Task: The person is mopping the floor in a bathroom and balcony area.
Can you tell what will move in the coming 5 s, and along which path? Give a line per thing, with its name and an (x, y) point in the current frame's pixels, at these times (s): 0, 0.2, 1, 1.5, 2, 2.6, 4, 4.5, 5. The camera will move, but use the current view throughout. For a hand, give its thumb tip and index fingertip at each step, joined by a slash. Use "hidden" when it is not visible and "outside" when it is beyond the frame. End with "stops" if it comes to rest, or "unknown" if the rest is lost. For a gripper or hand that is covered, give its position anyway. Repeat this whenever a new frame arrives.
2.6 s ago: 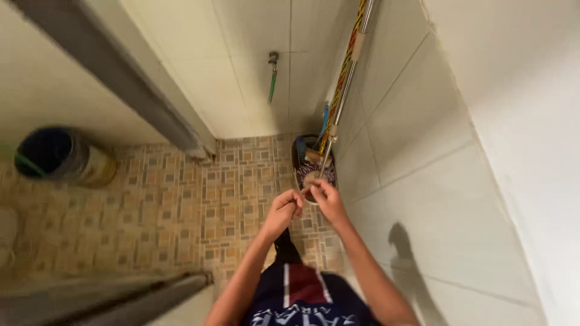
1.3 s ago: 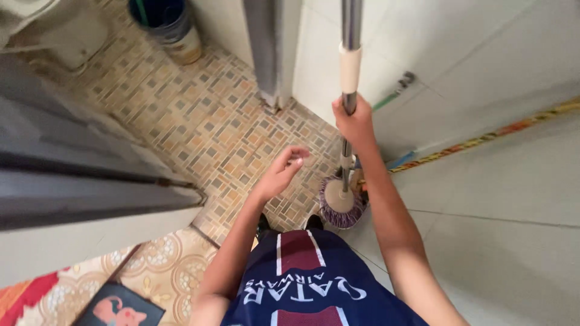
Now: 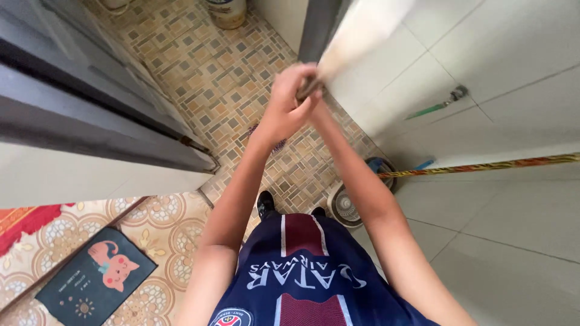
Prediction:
spin mop with steel handle and purple head: (304, 93) (293, 118) (312, 114) (294, 77) (265, 47) outside outside outside outside
left hand: (319, 90)/(314, 60) (311, 118)/(314, 100) (329, 115)/(329, 98) (313, 64)/(305, 53) (282, 36)/(273, 26) outside outside outside outside
right hand: (300, 93)/(302, 94) (290, 111)/(293, 109) (293, 117)/(295, 116) (275, 89)/(275, 84) (256, 67)/(261, 58) outside outside outside outside

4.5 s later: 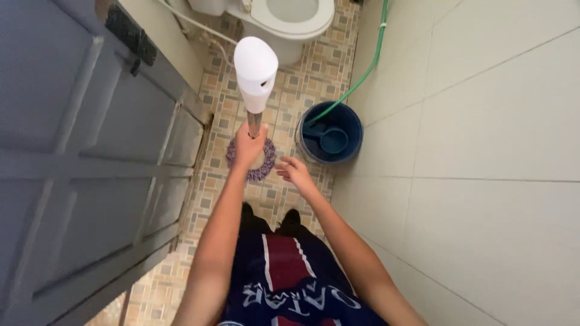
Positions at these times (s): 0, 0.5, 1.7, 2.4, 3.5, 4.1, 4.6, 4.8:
spin mop with steel handle and purple head: (254, 131) (251, 117) (264, 115) (266, 119) (234, 135) (235, 139) (237, 135) (238, 134)
blue plastic water dipper: (332, 139) (332, 139) (331, 138) (321, 133) (266, 141) (262, 145) (269, 148) (270, 150)
left hand: (266, 125)/(260, 128) (260, 123)/(259, 125) (270, 121)/(266, 127) (273, 123)/(271, 126) (247, 137)/(245, 140) (245, 140)/(244, 141) (246, 134)/(245, 135) (246, 132)/(245, 133)
right hand: (285, 163)/(280, 157) (289, 133)/(287, 128) (317, 121)/(316, 119) (318, 125)/(316, 128) (274, 159)/(274, 159) (267, 161)/(271, 157) (277, 165)/(279, 160) (279, 167)/(280, 162)

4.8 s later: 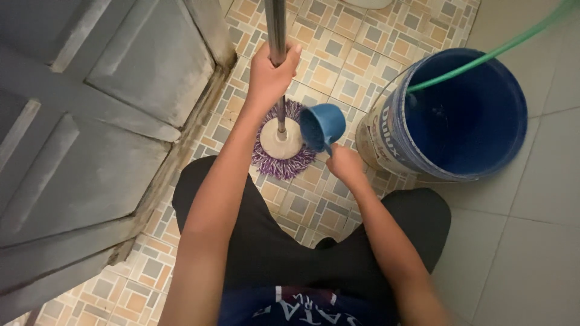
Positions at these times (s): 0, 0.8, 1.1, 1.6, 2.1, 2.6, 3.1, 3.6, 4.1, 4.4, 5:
spin mop with steel handle and purple head: (277, 50) (281, 53) (292, 54) (302, 42) (300, 44) (294, 47) (298, 30) (294, 30) outside outside hidden
blue plastic water dipper: (322, 127) (340, 67) (368, 68) (474, 103) (445, 121) (418, 117) (496, 97) outside outside hidden hidden
left hand: (298, 49)/(294, 54) (302, 45)/(293, 56) (312, 45)/(308, 53) (332, 29)/(319, 45) (325, 37)/(314, 44) (314, 34)/(310, 37) (318, 11)/(314, 28) (314, 28)/(312, 42) (373, 37)/(353, 62) outside/(426, 296) unknown
right hand: (331, 159)/(334, 152) (333, 129)/(337, 115) (353, 131)/(358, 119) (423, 144)/(437, 136) (422, 139)/(422, 141) (419, 120)/(414, 130) (469, 120)/(456, 123) (535, 151)/(521, 148) outside unknown

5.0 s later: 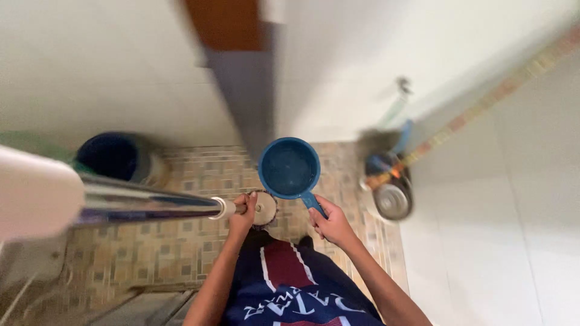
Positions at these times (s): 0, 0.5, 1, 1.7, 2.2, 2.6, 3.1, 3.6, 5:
spin mop with steel handle and purple head: (225, 208) (338, 169) (421, 168) (441, 172) (433, 169) (426, 165) (374, 157) (283, 199) outside
blue plastic water dipper: (290, 169) (425, 213) (443, 232) (449, 239) (462, 233) (471, 227) (438, 212) (361, 189) (103, 162)
left hand: (255, 192)/(247, 207) (365, 184)/(354, 191) (436, 188)/(421, 191) (452, 190)/(436, 193) (448, 186)/(430, 190) (444, 183)/(427, 189) (400, 174)/(387, 180) (314, 188)/(307, 200) outside
right hand: (310, 210)/(306, 199) (410, 248)/(409, 244) (425, 245)/(423, 248) (429, 248)/(433, 250) (438, 248)/(450, 245) (439, 251)/(455, 241) (416, 241)/(426, 228) (369, 220)/(367, 205) (128, 170)/(128, 170)

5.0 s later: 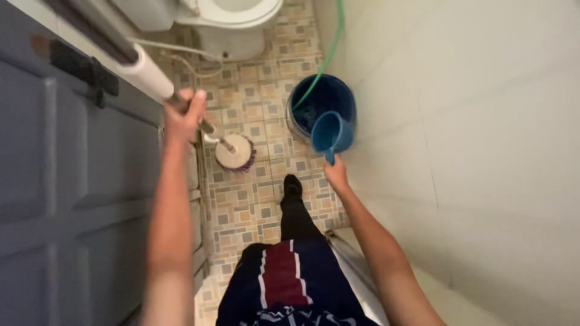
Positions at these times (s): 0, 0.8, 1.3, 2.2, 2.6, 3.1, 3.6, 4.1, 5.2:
spin mop with steel handle and purple head: (192, 116) (212, 110) (218, 106) (207, 107) (206, 112) (207, 100) (208, 104) (214, 102) (292, 148)
blue plastic water dipper: (332, 134) (329, 139) (320, 130) (301, 125) (302, 104) (326, 136) (305, 140) (324, 126) (352, 214)
left hand: (190, 90)/(187, 106) (204, 101)/(203, 112) (214, 97)/(213, 106) (221, 102)/(220, 107) (222, 105)/(219, 111) (213, 91)/(211, 98) (209, 99)/(204, 108) (216, 94)/(214, 99) (303, 161)/(292, 160)
right hand: (326, 161)/(325, 158) (318, 134)/(320, 137) (320, 126)/(316, 133) (300, 141)/(305, 139) (300, 128)/(302, 120) (316, 123)/(315, 127) (306, 131)/(304, 136) (331, 121)/(322, 131) (340, 263)/(327, 259)

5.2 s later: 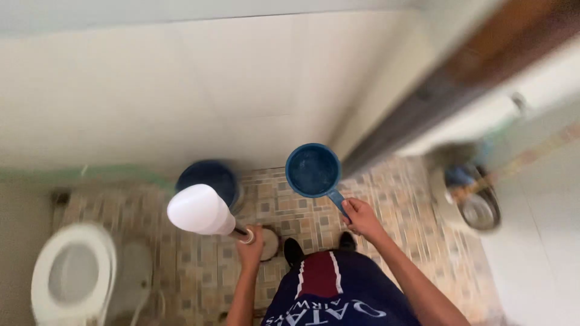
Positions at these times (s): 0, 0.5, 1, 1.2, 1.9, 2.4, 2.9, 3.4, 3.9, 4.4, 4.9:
spin mop with steel handle and purple head: (246, 235) (369, 214) (475, 202) (474, 199) (376, 210) (253, 258) (195, 297) (263, 216) (440, 193) outside outside
blue plastic water dipper: (314, 171) (441, 215) (538, 254) outside (418, 218) (282, 207) (213, 190) (213, 190) (213, 190) hidden hidden
left hand: (259, 226)/(258, 235) (386, 215)/(376, 220) (492, 205)/(483, 210) (494, 202)/(486, 208) (392, 202)/(389, 210) (259, 237)/(260, 253) (200, 273)/(204, 283) (277, 211)/(277, 213) (459, 214)/(454, 189) (568, 239)/(574, 219) outside
right hand: (345, 202)/(342, 212) (472, 253)/(466, 262) (562, 262)/(564, 269) outside (446, 242)/(444, 242) (305, 223)/(306, 230) (238, 228)/(237, 217) (273, 244)/(263, 231) (416, 199)/(418, 193) outside outside

